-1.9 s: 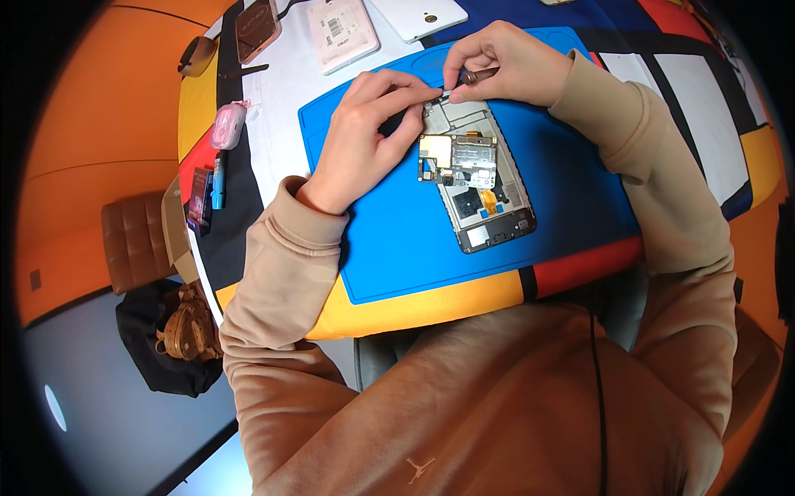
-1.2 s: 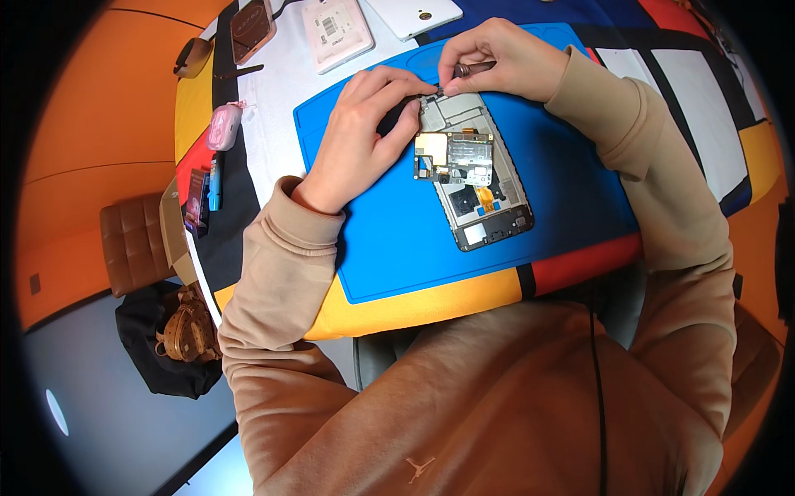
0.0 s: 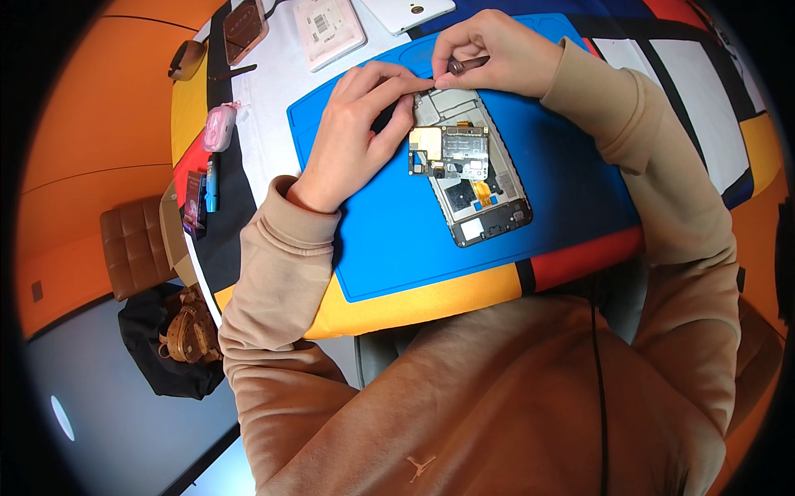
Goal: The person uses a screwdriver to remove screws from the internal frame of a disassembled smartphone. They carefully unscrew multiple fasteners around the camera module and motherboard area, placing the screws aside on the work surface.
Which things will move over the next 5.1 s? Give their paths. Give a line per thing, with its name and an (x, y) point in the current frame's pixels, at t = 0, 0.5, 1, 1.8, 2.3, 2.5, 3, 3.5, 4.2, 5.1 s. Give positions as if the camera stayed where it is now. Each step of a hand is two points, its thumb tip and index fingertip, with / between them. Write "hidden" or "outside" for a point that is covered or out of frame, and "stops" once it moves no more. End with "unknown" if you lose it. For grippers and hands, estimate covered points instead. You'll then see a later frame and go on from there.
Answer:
precision screwdriver: (467, 64) (470, 72) (462, 78) (477, 142) (472, 118) (475, 63) (471, 68) (477, 55) (475, 62) (472, 70)
smartphone motherboard: (448, 151) (448, 151) (448, 151) (445, 154) (441, 123) (436, 102) stops
left hand: (407, 101)/(425, 86) (404, 105)/(426, 86) (406, 104)/(424, 87) (415, 108)/(430, 85) (414, 109)/(428, 94) (403, 93)/(417, 89) (408, 96)/(403, 86) (406, 101)/(391, 93) (424, 119)/(421, 84) (432, 127)/(416, 84)
right hand: (444, 85)/(442, 80) (461, 83)/(448, 83) (452, 82)/(448, 81) (483, 187)/(433, 164) (453, 140)/(434, 125) (442, 84)/(433, 76) (439, 81)/(429, 69) (460, 70)/(449, 61) (449, 80)/(446, 70) (450, 81)/(446, 73)

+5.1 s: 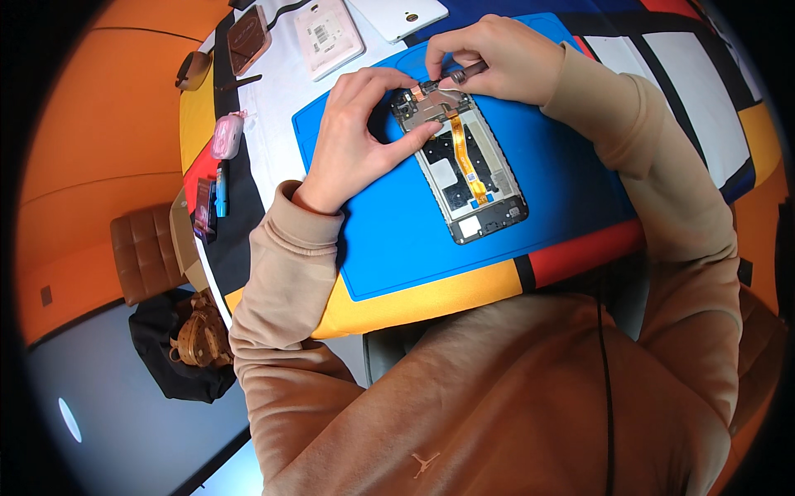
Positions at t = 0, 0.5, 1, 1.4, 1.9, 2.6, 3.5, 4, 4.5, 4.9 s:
precision screwdriver: (468, 73) (467, 81) (468, 79) (468, 73) (474, 73) (476, 76) (471, 59) (498, 30) (525, 6) (521, 9)
right hand: (448, 85)/(443, 77) (450, 88)/(433, 82) (449, 87)/(435, 79) (452, 77)/(436, 70) (456, 78)/(440, 74) (462, 83)/(443, 81) (451, 61)/(445, 63) outside outside outside

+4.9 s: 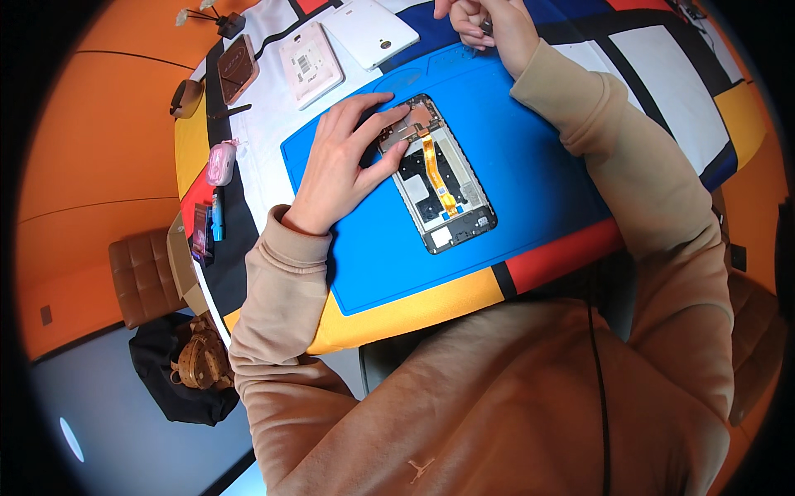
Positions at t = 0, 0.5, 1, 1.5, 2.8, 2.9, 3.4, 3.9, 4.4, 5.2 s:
precision screwdriver: (487, 26) (483, 24) (464, 30) (468, 29) (465, 30) (465, 30) (463, 31) (436, 43) (479, 6) (488, 6)
right hand: outside/(442, 18) outside/(437, 17) outside/(447, 34) outside/(454, 34) outside/(452, 26) outside/(451, 26) outside/(445, 32) (400, 62)/(409, 71) outside/(469, 5) outside/(470, 3)

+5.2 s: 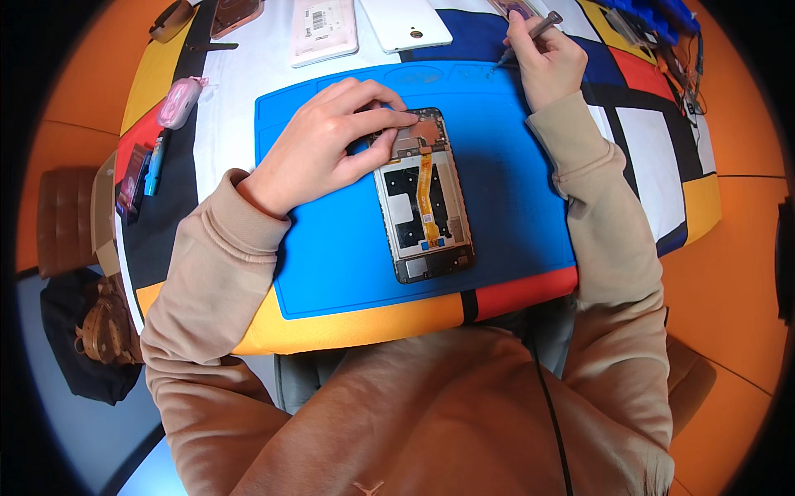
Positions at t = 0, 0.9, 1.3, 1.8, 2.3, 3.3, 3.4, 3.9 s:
precision screwdriver: (525, 41) (487, 67) (478, 73) (476, 75) (451, 66) (455, 73) (450, 72) (445, 71)
right hand: (510, 24)/(509, 31) (444, 58)/(449, 74) (436, 69)/(438, 77) (434, 68)/(441, 80) (413, 82)/(416, 74) (438, 64)/(445, 22) (428, 65)/(436, 19) (448, 72)/(450, 51)

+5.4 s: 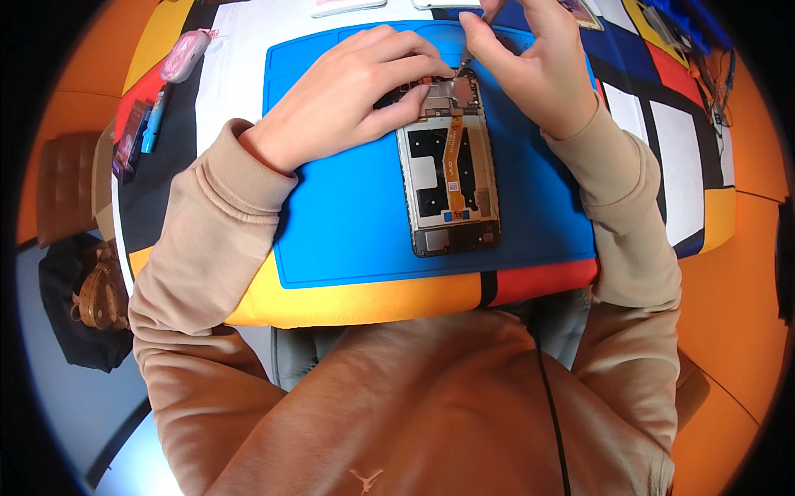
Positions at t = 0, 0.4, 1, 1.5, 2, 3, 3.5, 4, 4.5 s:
precision screwdriver: (478, 31) (480, 25) (483, 25) (489, 16) (489, 34) (502, 28) (498, 27) (509, 16) (497, 5)
left hand: (419, 91)/(441, 73) (415, 92)/(433, 76) (418, 94)/(430, 77) (415, 95)/(425, 77) (417, 97)/(421, 79) (414, 97)/(419, 79) (408, 95)/(417, 79) (413, 96)/(417, 80) (426, 109)/(446, 41)
right hand: (469, 22)/(482, 11) (464, 20)/(475, 4) (456, 22)/outside (464, 36)/(472, 3) (464, 37)/(474, 16) (489, 28)/(478, 2) (486, 4)/outside outside outside

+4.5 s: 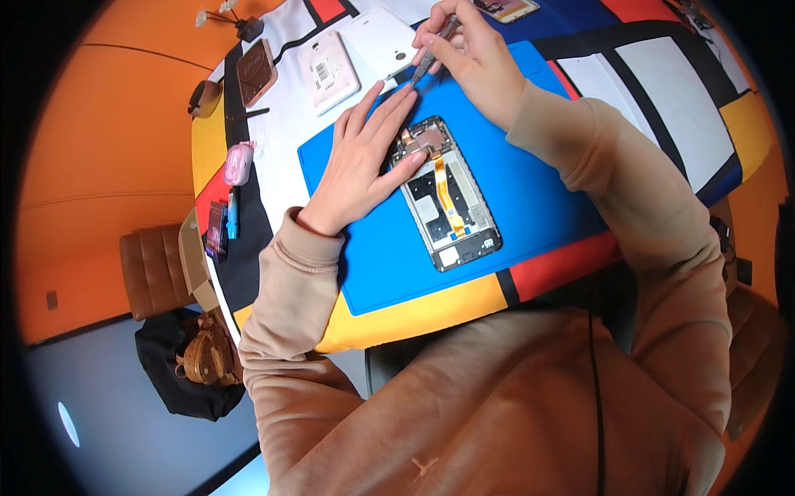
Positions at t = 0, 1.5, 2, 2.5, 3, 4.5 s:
precision screwdriver: (434, 48) (483, 17) (465, 105) (442, 102) (443, 106) (456, 94)
metal motherboard cover plate: hidden (430, 44) (424, 142) (406, 133) (370, 126) (420, 142)
left hand: (423, 157)/(416, 97) (359, 114)/(348, 84) (387, 131)/(392, 112) (407, 156)/(391, 141) (382, 132)/(378, 133) (423, 164)/(402, 132)
right hand: (419, 44)/(415, 10) (451, 31)/(449, 40) (436, 132)/(467, 132) (412, 129)/(412, 134) (413, 141)/(399, 126) (433, 145)/(433, 119)

